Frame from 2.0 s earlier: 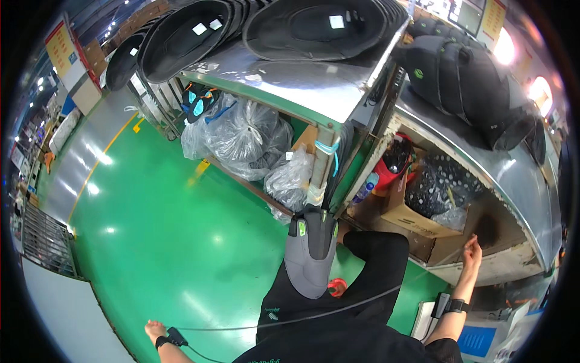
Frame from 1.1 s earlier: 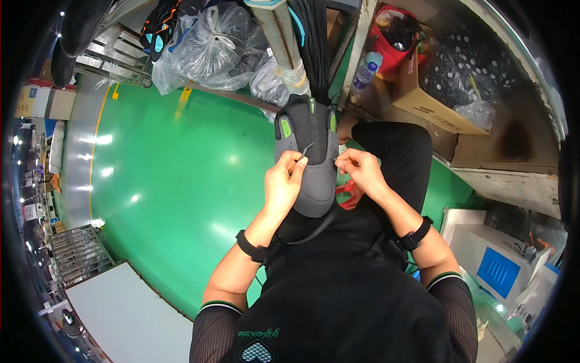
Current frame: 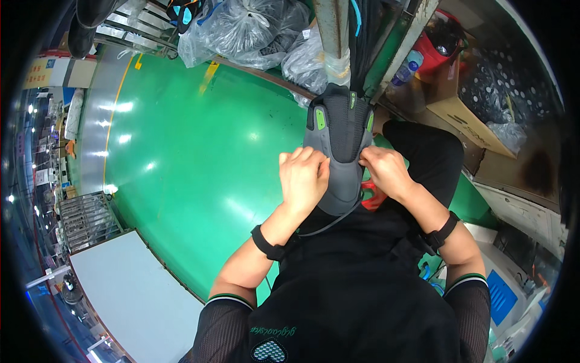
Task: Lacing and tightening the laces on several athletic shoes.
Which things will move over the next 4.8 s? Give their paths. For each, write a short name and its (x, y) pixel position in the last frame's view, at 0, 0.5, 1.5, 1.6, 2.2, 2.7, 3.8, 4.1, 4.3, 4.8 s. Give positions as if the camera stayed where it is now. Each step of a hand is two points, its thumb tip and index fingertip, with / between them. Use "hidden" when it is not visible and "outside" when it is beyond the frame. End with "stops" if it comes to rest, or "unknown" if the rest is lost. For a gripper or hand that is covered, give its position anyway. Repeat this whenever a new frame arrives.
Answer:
gray shoelace: (326, 227) (332, 223) (325, 227) (325, 228) (324, 226) (332, 223) (476, 172) (351, 157) (331, 159) (328, 160)
left hand: (326, 162)/(323, 163) (320, 163)/(330, 151) (327, 154)/(328, 147) (328, 153)/(329, 147) (329, 140)/(327, 140) (308, 128)/(299, 107) (401, 201)/(409, 174) (171, 131)/(173, 121) (121, 177)/(122, 173) (155, 135)/(159, 129)
right hand: (364, 162)/(368, 161) (365, 163)/(360, 149) (370, 150)/(370, 150) (370, 150)/(371, 152) (374, 115)/(368, 119) (338, 141)/(330, 138) unknown

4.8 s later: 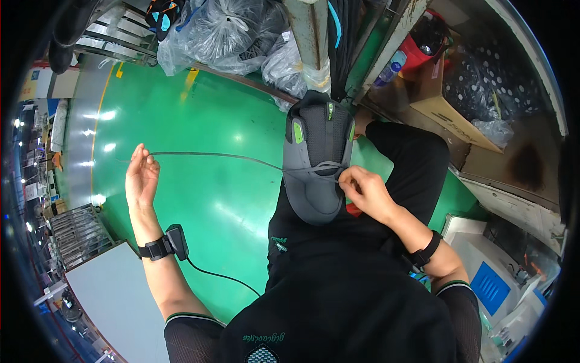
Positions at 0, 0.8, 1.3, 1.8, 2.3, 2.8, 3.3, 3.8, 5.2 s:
gray shoelace: (310, 170) (311, 165) (314, 164) (307, 167) (320, 165) (320, 164) (322, 163) (329, 160) (320, 161)
gray athletic shoe with green accents: (317, 162) (317, 161) (320, 161) (315, 157) (316, 161) (319, 161) (316, 159) (329, 159) (317, 159)
left hand: (137, 152)/(140, 145) (165, 158)/(169, 154) (160, 171)/(164, 165) (92, 204)/(93, 202) (296, 159)/(294, 157) (291, 164)/(290, 163) (301, 158)/(298, 160) (312, 157)/(311, 148) (198, 153)/(200, 145)
right hand: (342, 185)/(344, 180) (345, 168)/(344, 178) (353, 174)/(354, 180) (355, 163)/(358, 152) (348, 161)/(345, 161) (345, 161)/(351, 160) (356, 160)/(346, 144) (357, 155)/(359, 151) (412, 141)/(408, 140)

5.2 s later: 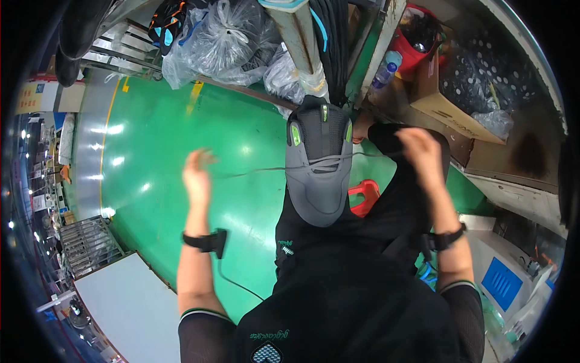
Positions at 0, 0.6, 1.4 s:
left hand: (203, 163)/(204, 155) (290, 160)/(288, 164) (294, 154)/(293, 144)
right hand: (411, 138)/(408, 138) (345, 152)/(354, 151) (347, 159)/(347, 147)

